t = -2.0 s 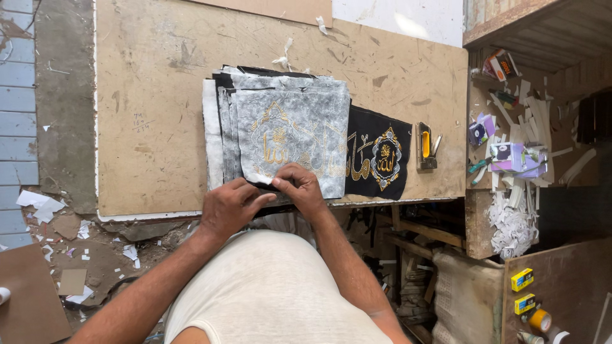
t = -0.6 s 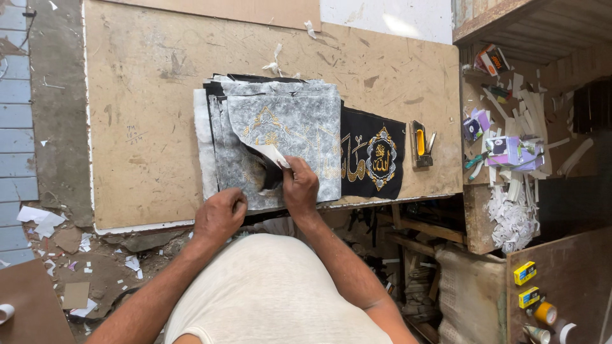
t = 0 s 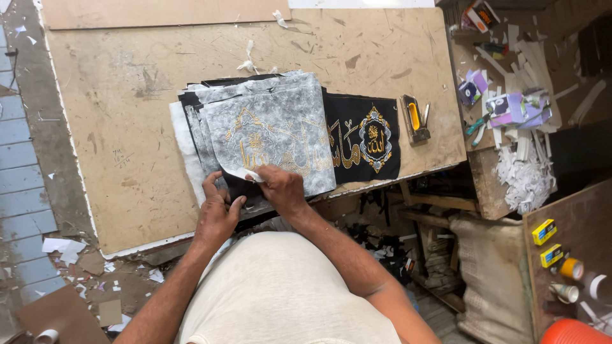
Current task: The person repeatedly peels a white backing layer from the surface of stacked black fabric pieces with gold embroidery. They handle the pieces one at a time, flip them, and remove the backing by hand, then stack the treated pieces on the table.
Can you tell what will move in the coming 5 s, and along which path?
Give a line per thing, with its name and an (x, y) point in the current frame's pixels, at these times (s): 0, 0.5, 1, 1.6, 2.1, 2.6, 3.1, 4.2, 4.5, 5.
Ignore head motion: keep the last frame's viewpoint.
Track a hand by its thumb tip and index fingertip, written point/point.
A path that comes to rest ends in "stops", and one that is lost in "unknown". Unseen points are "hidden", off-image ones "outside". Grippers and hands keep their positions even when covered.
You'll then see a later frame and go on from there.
white backing scrap: (244, 173) (255, 177) (306, 175) (337, 160) (347, 159) (367, 219) hidden hidden hidden hidden
white backing scrap: hidden hidden hidden hidden hidden hidden (211, 144) (222, 157) (227, 139) (227, 107)
left hand: (241, 200)/(216, 175) (237, 199)/(219, 179) (262, 187)/(256, 159) (281, 185)/(268, 149) (285, 186)/(271, 150) (278, 190)/(269, 157) (235, 215)/(231, 204) (233, 205)/(230, 194) stops
right hand: (249, 177)/(251, 174) (266, 163)/(269, 166) (279, 194)/(317, 159) (319, 177)/(351, 159) (340, 170)/(341, 169) (373, 233)/(375, 232) (278, 190)/(284, 171) (219, 173)/(222, 170) (219, 139)/(226, 137) (221, 106)/(231, 100)

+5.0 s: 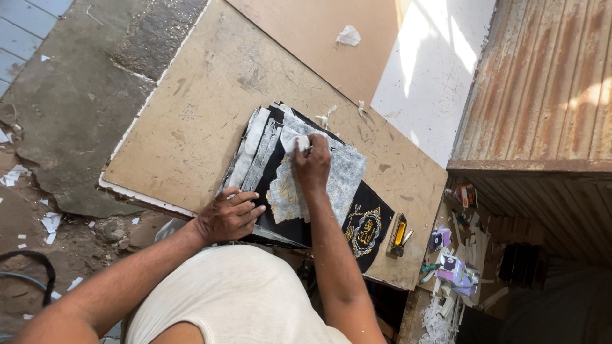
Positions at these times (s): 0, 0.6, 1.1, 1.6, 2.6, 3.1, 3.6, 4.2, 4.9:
white backing scrap: (295, 141) (309, 135) (298, 125) (358, 128) (369, 169) (334, 156) (381, 183) (386, 188) hidden
left hand: (253, 218)/(261, 208) (268, 211)/(264, 206) (289, 173)/(288, 155) (289, 171)/(286, 153) (302, 177)/(291, 137) (306, 172)/(292, 136) (307, 171)/(296, 137) stops
right hand: (297, 139)/(306, 141) (300, 139)/(315, 137) (314, 129)/(312, 127) (354, 129)/(358, 130) (368, 169)/(366, 165) (341, 160)/(344, 165) (382, 195)/(389, 184) (394, 190)/(393, 190) (360, 250)/(363, 255)

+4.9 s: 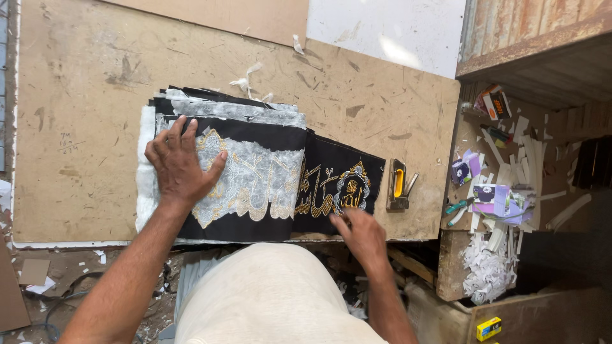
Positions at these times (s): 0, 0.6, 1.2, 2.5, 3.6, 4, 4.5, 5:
black fabric piece with gold embroidery: (244, 180) (244, 180) (244, 180) (244, 180) (237, 183) (228, 187) (226, 180) (224, 184)
left hand: (222, 155)/(193, 123) (219, 153)/(190, 124) (222, 152)/(190, 121) (221, 152)/(189, 121) (192, 146)/(176, 118) (185, 135)/(173, 108) (154, 178)/(147, 150) (166, 234)/(170, 203)
right hand: (335, 221)/(343, 224) (224, 150)/(239, 147) (339, 110)/(343, 119) (257, 165)/(266, 151) (326, 239)/(336, 230) (203, 255)/(216, 207) (204, 235)/(203, 227) (181, 277)/(195, 227)

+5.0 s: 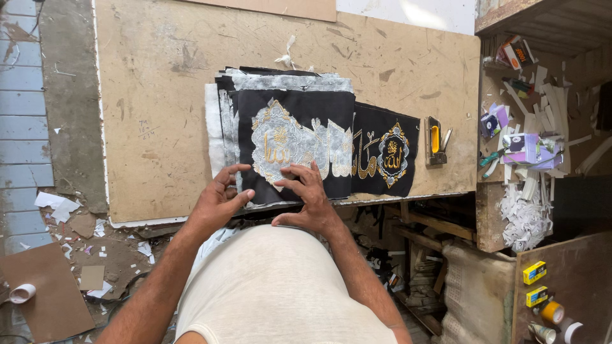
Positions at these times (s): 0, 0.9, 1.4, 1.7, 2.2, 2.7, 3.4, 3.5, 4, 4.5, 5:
black fabric piece with gold embroidery: (295, 145) (295, 145) (314, 139) (415, 145) (386, 147) stops
white backing scrap: hidden hidden hidden (260, 196) (260, 196) (252, 187) (260, 184) (261, 181) (292, 184) (299, 170) (324, 178)
left hand: (252, 194)/(248, 169) (257, 199)/(257, 172) (255, 195)/(230, 154) (245, 197)/(235, 175) (248, 197)/(233, 178) (257, 195)/(244, 177) (257, 199)/(251, 197) (257, 200)/(254, 196) (259, 197)/(251, 187) (266, 186)/(277, 151) (299, 176)/(288, 140)
right hand: (272, 229)/(276, 185) (271, 201)/(270, 183) (339, 163)/(332, 166) (460, 177)/(449, 178) (315, 187)/(325, 175) (263, 199)/(266, 195) (267, 188)/(272, 183) (271, 187)/(273, 182) (277, 199)/(300, 175) (299, 167)/(304, 165) (310, 184)/(332, 169)

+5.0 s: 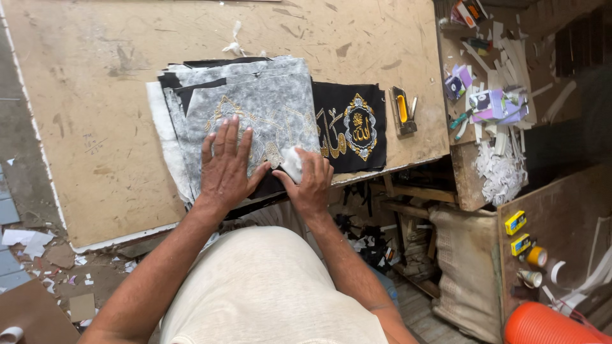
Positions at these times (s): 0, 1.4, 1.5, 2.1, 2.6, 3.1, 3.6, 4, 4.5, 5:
white backing scrap: (291, 163) (344, 264) (347, 264) hidden hidden hidden hidden hidden hidden hidden
white backing scrap: hidden (202, 115) (202, 115) (203, 158) (214, 128) (207, 94) (246, 41) (238, 75) (251, 49) (243, 87)
left hand: (265, 165)/(247, 131) (268, 170)/(258, 132) (268, 171)/(257, 131) (224, 206)/(217, 197) (227, 191)/(218, 183) (225, 186)/(219, 181) (220, 177)/(212, 160) (240, 133)/(196, 114) (238, 131)/(185, 115) (246, 116)/(202, 89)
right hand: (276, 172)/(296, 152) (355, 268)/(369, 266) (365, 256)/(386, 249) (211, 187)/(200, 162) (199, 123)/(211, 122) (184, 83)/(200, 79) (240, 28)/(240, 37) (218, 85)/(207, 75) (224, 41)/(231, 43) (227, 99)/(235, 88)

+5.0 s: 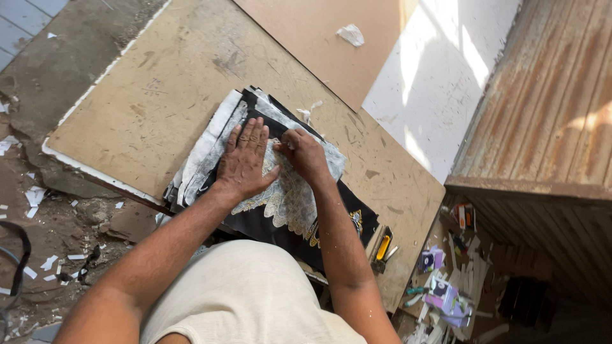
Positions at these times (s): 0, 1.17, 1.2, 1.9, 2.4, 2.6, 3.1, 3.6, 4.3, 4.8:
black fabric piece with gold embroidery: (282, 186) (282, 186) (282, 186) (282, 186) (282, 186) (282, 186) (282, 186) (267, 182) (341, 242) (355, 246)
white backing scrap: (287, 145) (358, 193) (359, 191) (333, 192) (359, 201) (305, 278) hidden hidden hidden hidden
left hand: (276, 167)/(262, 125) (274, 167)/(263, 126) (274, 167)/(263, 126) (275, 168)/(264, 129) (274, 169)/(265, 130) (273, 170)/(265, 132) (225, 151)/(233, 136) (203, 173)/(214, 147) (206, 181)/(214, 149) (207, 183)/(216, 150)
right hand: (273, 145)/(285, 143) (370, 190)/(376, 192) (375, 193)/(382, 195) (326, 199)/(338, 190) (373, 198)/(367, 206) (312, 273)/(305, 282) (266, 258)/(283, 250) (240, 217)/(239, 213) (344, 275)/(343, 273) (384, 276)/(391, 271)

